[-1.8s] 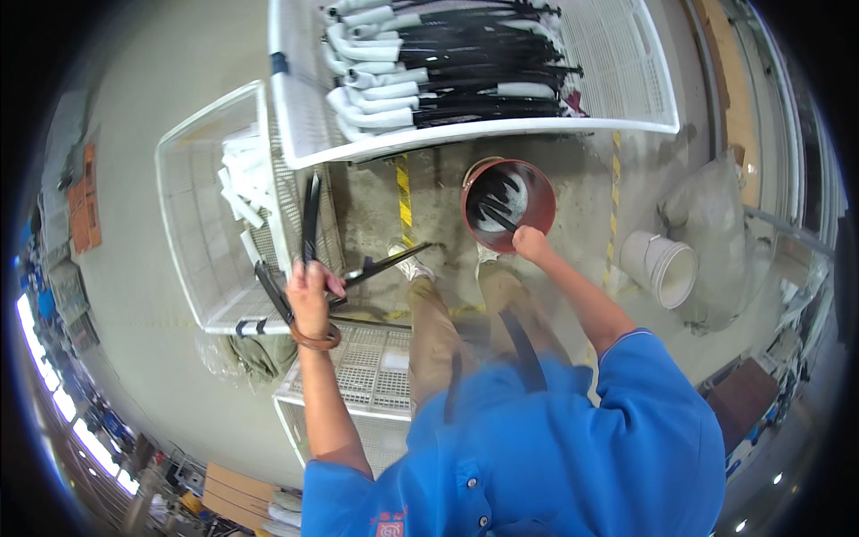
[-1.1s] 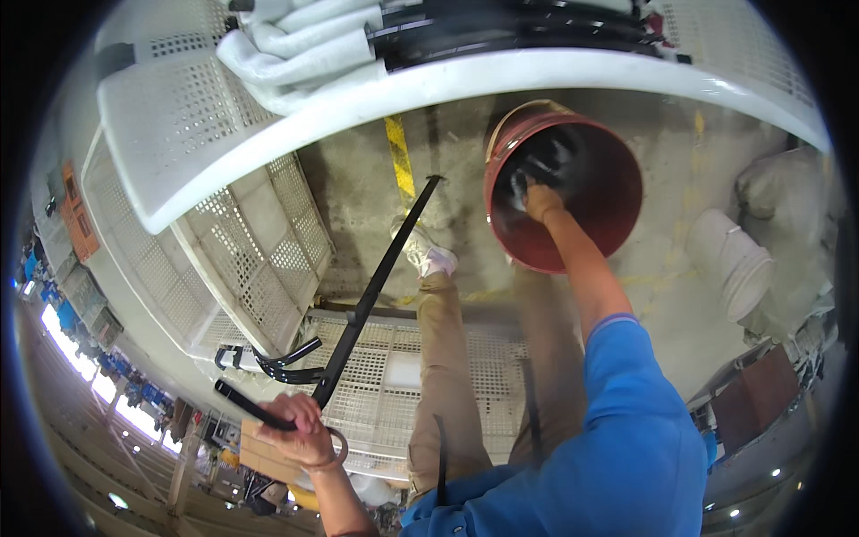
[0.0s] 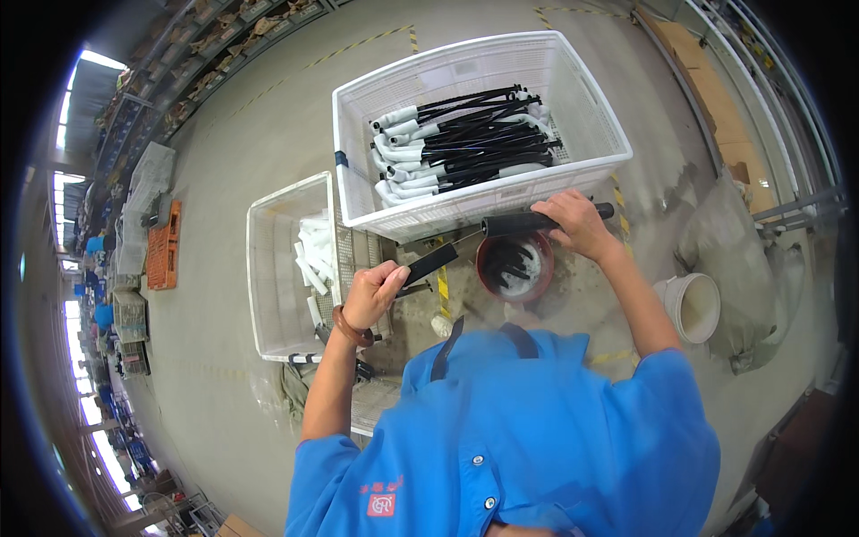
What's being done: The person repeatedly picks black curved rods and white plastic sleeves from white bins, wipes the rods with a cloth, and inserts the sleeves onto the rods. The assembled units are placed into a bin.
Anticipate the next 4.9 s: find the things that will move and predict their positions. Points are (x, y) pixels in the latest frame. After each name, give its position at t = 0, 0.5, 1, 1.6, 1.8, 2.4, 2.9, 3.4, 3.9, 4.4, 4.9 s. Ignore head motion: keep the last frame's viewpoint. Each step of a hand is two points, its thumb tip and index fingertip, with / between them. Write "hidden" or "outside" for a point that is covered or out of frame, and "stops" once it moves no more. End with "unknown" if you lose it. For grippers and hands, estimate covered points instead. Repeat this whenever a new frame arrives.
black curved rod: (416, 271) (453, 269) (480, 270) (430, 230) (399, 284) (316, 313) (318, 397) (396, 396) (358, 380) (346, 376) (302, 360)
black foam grip tube: (537, 220) (536, 238) (553, 258) (564, 161) (471, 150) (305, 224) (281, 362) (355, 440) (327, 411) (332, 393) (284, 354)
white foam sleeve: hidden hidden hidden hidden hidden hidden (357, 237) (357, 237) (360, 236) (351, 269) (287, 253)
left hand: (405, 269)/(394, 287) (438, 264)/(430, 280) (470, 260)/(457, 272) (436, 261)/(424, 238) (415, 317)/(411, 305) (320, 308)/(328, 312) (307, 374)/(311, 377) (383, 416)/(385, 416) (351, 387)/(353, 392) (346, 374)/(349, 380) (301, 351)/(300, 355)
right hand: (553, 232)/(538, 209) (521, 256)/(506, 227) (535, 273)/(522, 265) (564, 197)/(563, 174) (485, 172)/(474, 150) (315, 289)/(311, 289) (301, 243)/(299, 245) (371, 229)/(369, 228) (368, 225)/(368, 224) (361, 250)/(363, 250) (285, 247)/(288, 256)

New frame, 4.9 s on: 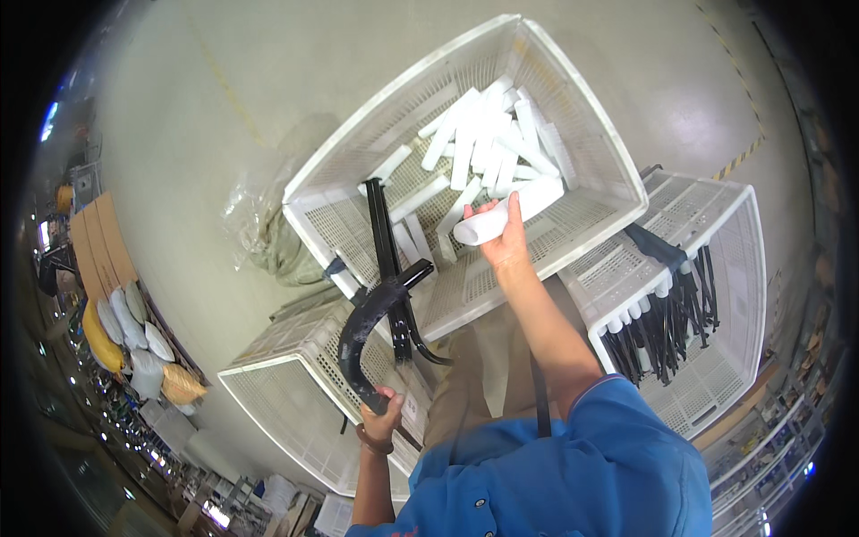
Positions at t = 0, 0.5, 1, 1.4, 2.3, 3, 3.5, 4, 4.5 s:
black curved rod: (403, 432) (388, 408) outside (433, 532) outside outside (590, 524) (708, 525) (673, 389)
black foam grip tube: (353, 338) (381, 363) (349, 496) (438, 525) hidden hidden hidden hidden hidden
white foam sleeve: (507, 212) (401, 319) (429, 517) outside outside (718, 513) (733, 472) hidden (698, 316)
left hand: (398, 396)/(391, 396) (406, 394)/(397, 395) (391, 528)/(384, 517) (467, 534)/(455, 531) outside/(462, 530) (616, 533)/(611, 527) (645, 491)/(645, 489) (770, 505)/(773, 491) (522, 366)/(519, 368)
right hand: (512, 190)/(497, 202) (379, 323)/(373, 320) (479, 520)/(449, 505) outside outside outside (722, 514)/(740, 487) (676, 498)/(705, 477) (670, 417)/(674, 413)

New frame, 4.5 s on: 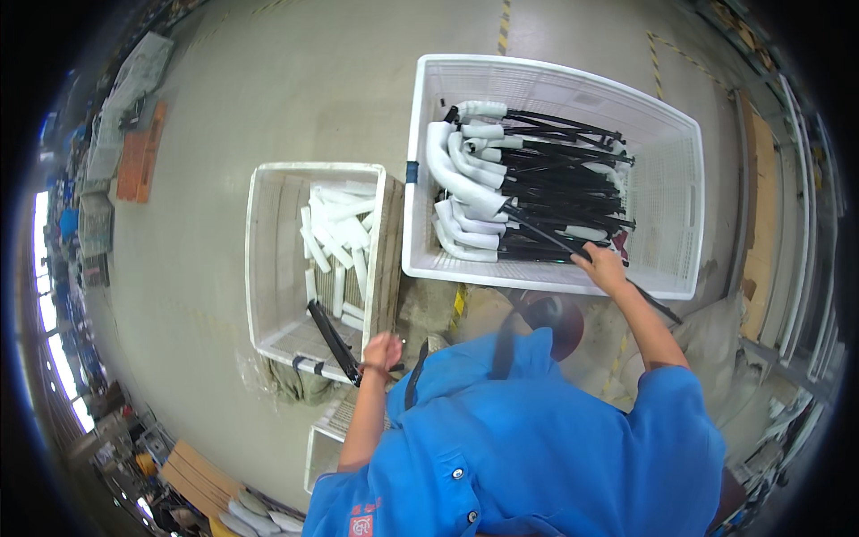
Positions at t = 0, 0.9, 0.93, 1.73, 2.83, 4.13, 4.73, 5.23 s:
black curved rod: hidden (353, 357) (347, 355) (339, 505) (424, 362) (543, 433) (577, 450) (582, 467)
black foam grip tube: hidden hidden hidden hidden hidden (629, 423) (623, 452) (637, 475)
left hand: (387, 333)/(392, 335) (413, 444)/(417, 442) (418, 451)/(421, 449) (371, 453)/(337, 433) (412, 371)/(411, 369) (553, 459)/(542, 447) (584, 471)/(570, 458) (581, 488)/(568, 477)
right hand: (572, 255)/(582, 247) (386, 366)/(387, 359) (384, 367)/(387, 361) (426, 536)/(416, 529) (528, 318)/(530, 313) (622, 429)/(633, 419) (610, 463)/(610, 446) (619, 477)/(609, 470)

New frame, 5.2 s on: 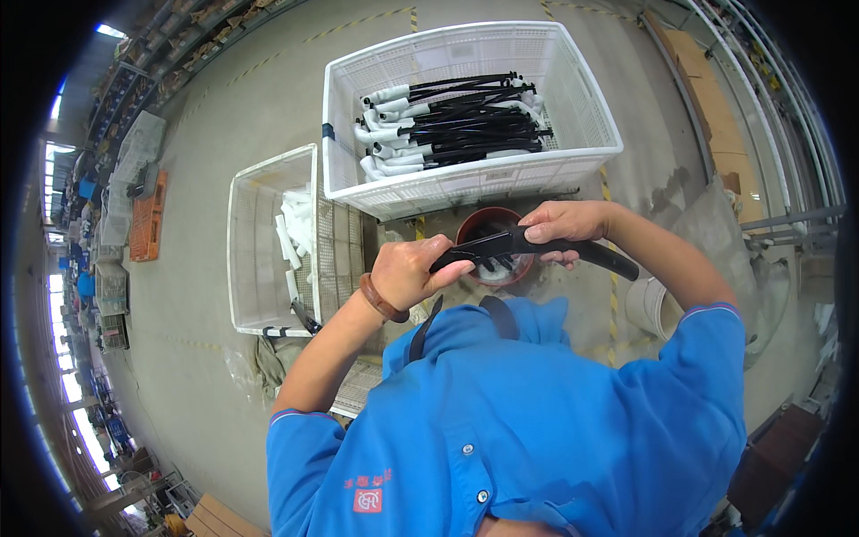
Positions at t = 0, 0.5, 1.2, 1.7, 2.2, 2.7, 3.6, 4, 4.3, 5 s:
black curved rod: (470, 250) (449, 255) (427, 273) (429, 283) (442, 283) (436, 261) (330, 304) (267, 354) (267, 368) (276, 314)
black foam grip tube: (574, 246) (522, 249) (530, 235) (503, 255) (542, 273) (500, 245) (327, 219) (230, 244) (252, 282) (257, 275)
left hand: (471, 270)/(445, 257) (447, 274)/(426, 260) (432, 292)/(405, 284) (433, 300)/(408, 288) (444, 299)/(413, 285) (450, 278)/(427, 255) (348, 323)/(347, 318) (261, 308)/(267, 312) (263, 301)/(266, 304) (267, 304)/(276, 295)
right hand: (528, 239)/(527, 258) (502, 262)/(507, 256) (503, 271)/(478, 242) (496, 283)/(469, 256) (487, 283)/(500, 294) (458, 272)/(454, 249) (328, 227)/(321, 218) (252, 292)/(248, 292) (255, 271)/(248, 263) (265, 270)/(255, 279)

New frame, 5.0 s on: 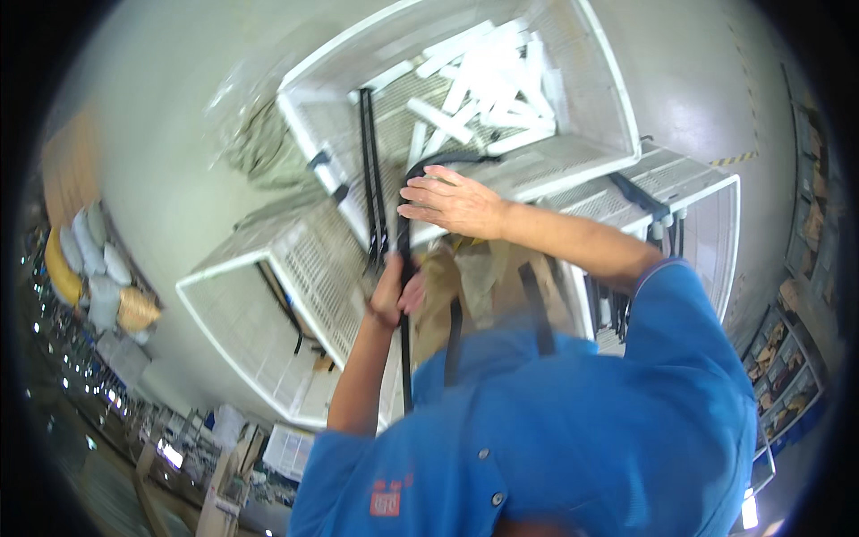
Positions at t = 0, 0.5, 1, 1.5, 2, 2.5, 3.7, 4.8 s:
black curved rod: (405, 329) (406, 340) (390, 335) (375, 362) (358, 382) (329, 427) (351, 465) (653, 330)
black foam grip tube: (419, 168) (381, 272) (355, 238) (338, 208) (331, 236) (234, 340) (324, 433) hidden
white foam sleeve: hidden (504, 116) (473, 115) (538, 151) (536, 191) (315, 391) (293, 406) (722, 183)
left hand: (394, 258)/(418, 273) (382, 314)/(400, 320) (359, 301)/(380, 306) (343, 303)/(366, 301) (345, 330)/(361, 327) (280, 381)/(310, 378) (371, 457)/(365, 443) (631, 276)/(628, 248)
right hand: (443, 211)/(417, 201) (503, 108)/(526, 105) (455, 124)/(444, 121) (529, 151)/(504, 128) (518, 188)/(490, 156) (417, 385)/(404, 440) (383, 420)/(288, 448) (633, 353)/(637, 351)

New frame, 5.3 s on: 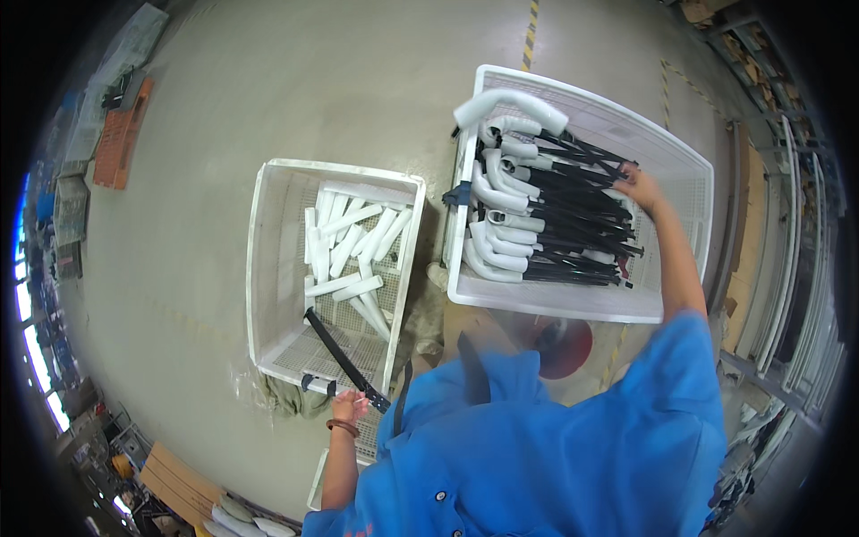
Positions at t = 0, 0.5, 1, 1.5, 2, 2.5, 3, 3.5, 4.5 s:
black curved rod: (584, 150) (565, 137) hidden hidden hidden hidden hidden hidden hidden
white foam sleeve: (513, 101) (502, 140) hidden hidden hidden hidden hidden hidden hidden
black curved rod: (349, 362) (349, 362) (349, 362) (349, 362) (361, 366) (374, 389) (581, 496) (462, 372) (459, 375)
left hand: (352, 388)/(356, 390) (383, 404)/(385, 405) (402, 381)/(404, 380) (404, 402)/(400, 405) (411, 424)/(411, 424) (390, 440)/(386, 438) (558, 513)/(570, 513) (478, 385)/(473, 387) (480, 379)/(472, 380)
right hand: (621, 187)/(628, 173) (532, 132)/(546, 110) (407, 280)/(402, 276) (399, 333)/(396, 332) (390, 389)/(396, 383) (384, 410)/(388, 398) outside (561, 372)/(560, 370) (526, 321)/(530, 324)

